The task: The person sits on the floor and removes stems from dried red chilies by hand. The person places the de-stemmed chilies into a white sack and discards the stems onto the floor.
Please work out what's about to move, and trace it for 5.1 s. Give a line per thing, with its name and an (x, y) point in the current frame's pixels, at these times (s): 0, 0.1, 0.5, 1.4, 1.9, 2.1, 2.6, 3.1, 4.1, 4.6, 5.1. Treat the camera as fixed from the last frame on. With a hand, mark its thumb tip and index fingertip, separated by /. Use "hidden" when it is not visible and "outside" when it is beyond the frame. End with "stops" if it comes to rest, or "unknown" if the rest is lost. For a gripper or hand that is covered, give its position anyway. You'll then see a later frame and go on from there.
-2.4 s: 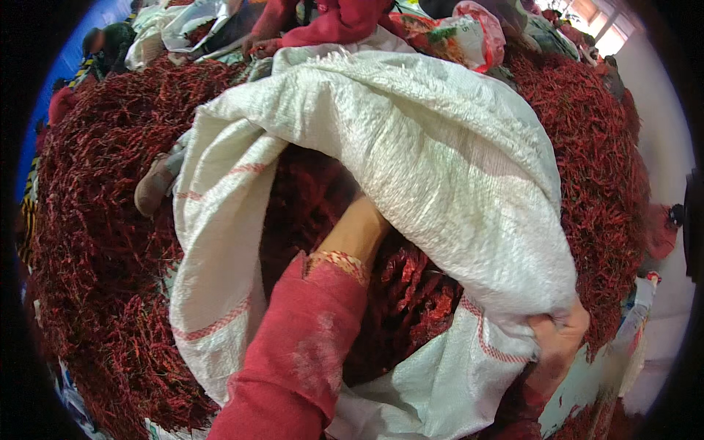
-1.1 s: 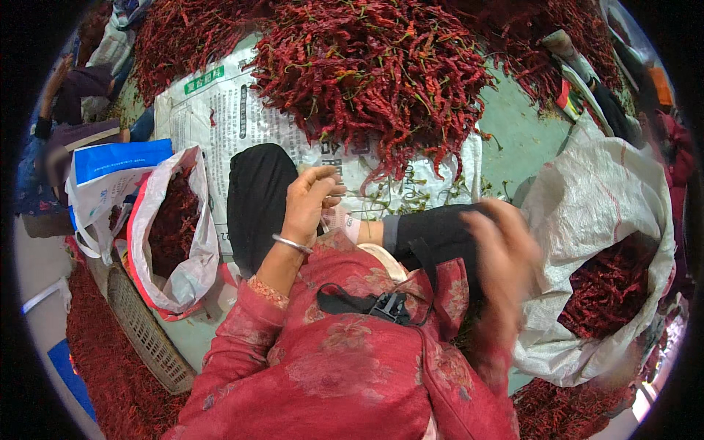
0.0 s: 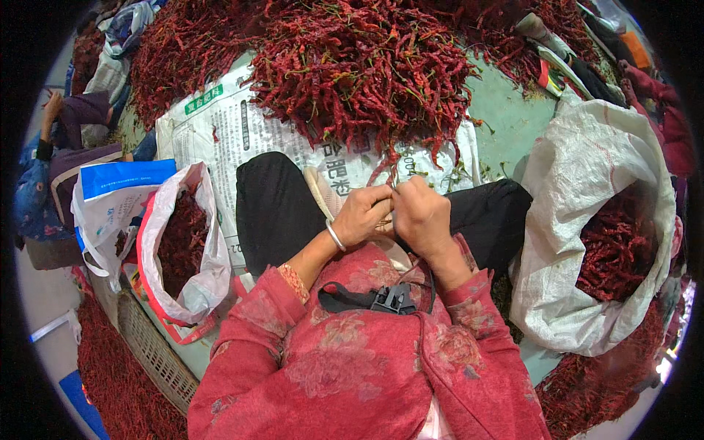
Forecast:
bunch of dried red chilies: hidden hidden (345, 195) (387, 201) (353, 196) (390, 207) (351, 201) (341, 198) (343, 199) (361, 204) (362, 201)
left hand: (392, 200)/(392, 201) (393, 200)/(394, 201) (338, 154)/(349, 157) (394, 195)/(393, 201) (373, 183)/(375, 175) (392, 205)/(409, 183) (371, 179)/(369, 180) (354, 174)/(363, 173) (359, 175)/(362, 177) (382, 185)/(386, 189) (377, 181)/(381, 184)
right hand: (398, 196)/(405, 199) (406, 189)/(411, 194) (405, 164)/(417, 163) (426, 187)/(424, 185) (409, 173)/(413, 171) (416, 199)/(417, 196) (433, 183)/(437, 184) (394, 187)/(393, 191) (402, 188)/(411, 190) (392, 185)/(392, 189) (392, 211)/(388, 199)

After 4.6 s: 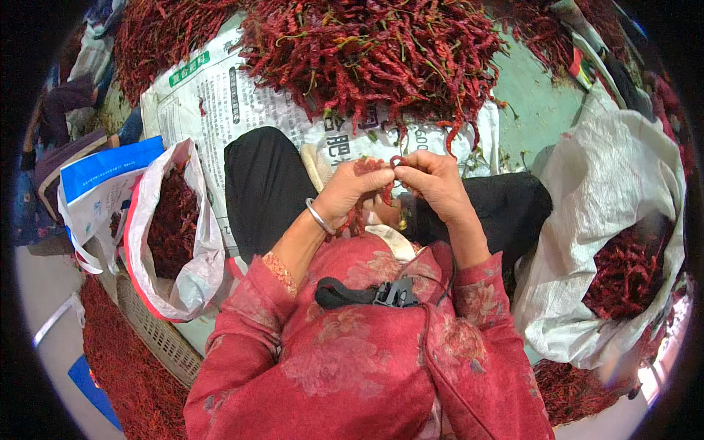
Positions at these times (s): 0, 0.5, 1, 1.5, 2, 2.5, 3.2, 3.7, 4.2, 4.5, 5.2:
bunch of dried red chilies: (364, 190) (365, 187) (354, 175) (387, 204) (351, 177) (379, 191) (344, 179) (398, 221) (343, 188) (342, 185) (350, 182)
left hand: (389, 171)/(393, 174) (383, 165)/(387, 168) (370, 159)/(378, 163) (396, 203)/(405, 190) (362, 150)/(372, 152) (402, 178)/(400, 179) (350, 148)/(355, 149) (409, 211)/(420, 192) (367, 162)/(361, 168) (358, 152)/(357, 156) (352, 148)/(359, 147)
right hand: (401, 170)/(400, 173) (399, 200)/(395, 184) (394, 188)/(390, 193) (411, 196)/(417, 195) (433, 130)/(439, 142) (383, 210)/(386, 221) (414, 135)/(427, 143) (414, 203)/(416, 203) (414, 152)/(421, 151) (407, 153)/(408, 154) (407, 183)/(406, 180)

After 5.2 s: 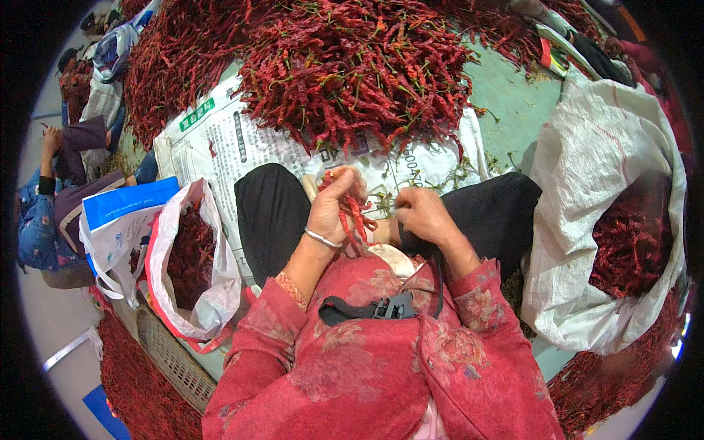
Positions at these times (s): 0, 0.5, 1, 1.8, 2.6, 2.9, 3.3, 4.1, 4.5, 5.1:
bunch of dried red chilies: (348, 205) (359, 205) (365, 211) (351, 206) (378, 222) (328, 208) (343, 213) (379, 222) (347, 212) (369, 222)
left hand: (346, 174)/(352, 172) (373, 184)/(375, 180) (381, 192)/(381, 186) (361, 185)/(363, 179) (392, 217)/(389, 217) (330, 178)/(337, 178) (359, 189)/(359, 186) (388, 213)/(389, 204) (358, 184)/(363, 181) (387, 205)/(389, 202)
right hand: (402, 201)/(400, 198) (401, 176)/(405, 177) (388, 205)/(387, 207) (409, 171)/(408, 166) (419, 182)/(423, 184) (373, 162)/(383, 161) (379, 172)/(390, 173) (421, 190)/(425, 185) (435, 156)/(439, 159) (397, 194)/(400, 197)

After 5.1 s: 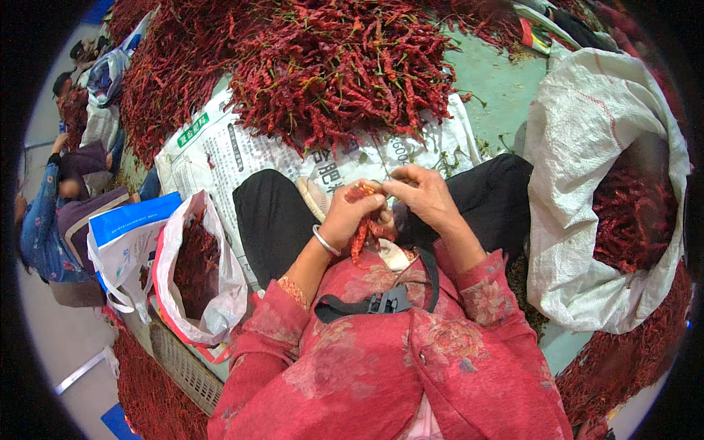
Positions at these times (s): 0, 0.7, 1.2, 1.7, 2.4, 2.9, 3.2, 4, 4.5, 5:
bunch of dried red chilies: (364, 217) (348, 208) (359, 213) (363, 216) (353, 201) (377, 210) (382, 222) (350, 206) (379, 233) (346, 202)
left hand: (380, 199)/(382, 196) (357, 182)/(362, 183) (369, 187)/(376, 177) (381, 201)/(380, 199) (366, 180)/(367, 178) (391, 203)/(390, 187) (387, 216)/(393, 202) (361, 184)/(364, 178) (394, 228)/(394, 219) (351, 174)/(355, 173)
right hand: (390, 187)/(394, 190) (396, 141)/(405, 142) (384, 177)/(381, 176) (387, 179)/(388, 184) (387, 153)/(396, 149) (410, 191)/(413, 193) (407, 214)/(409, 214) (425, 155)/(432, 162) (421, 256)/(417, 264) (399, 156)/(407, 163)

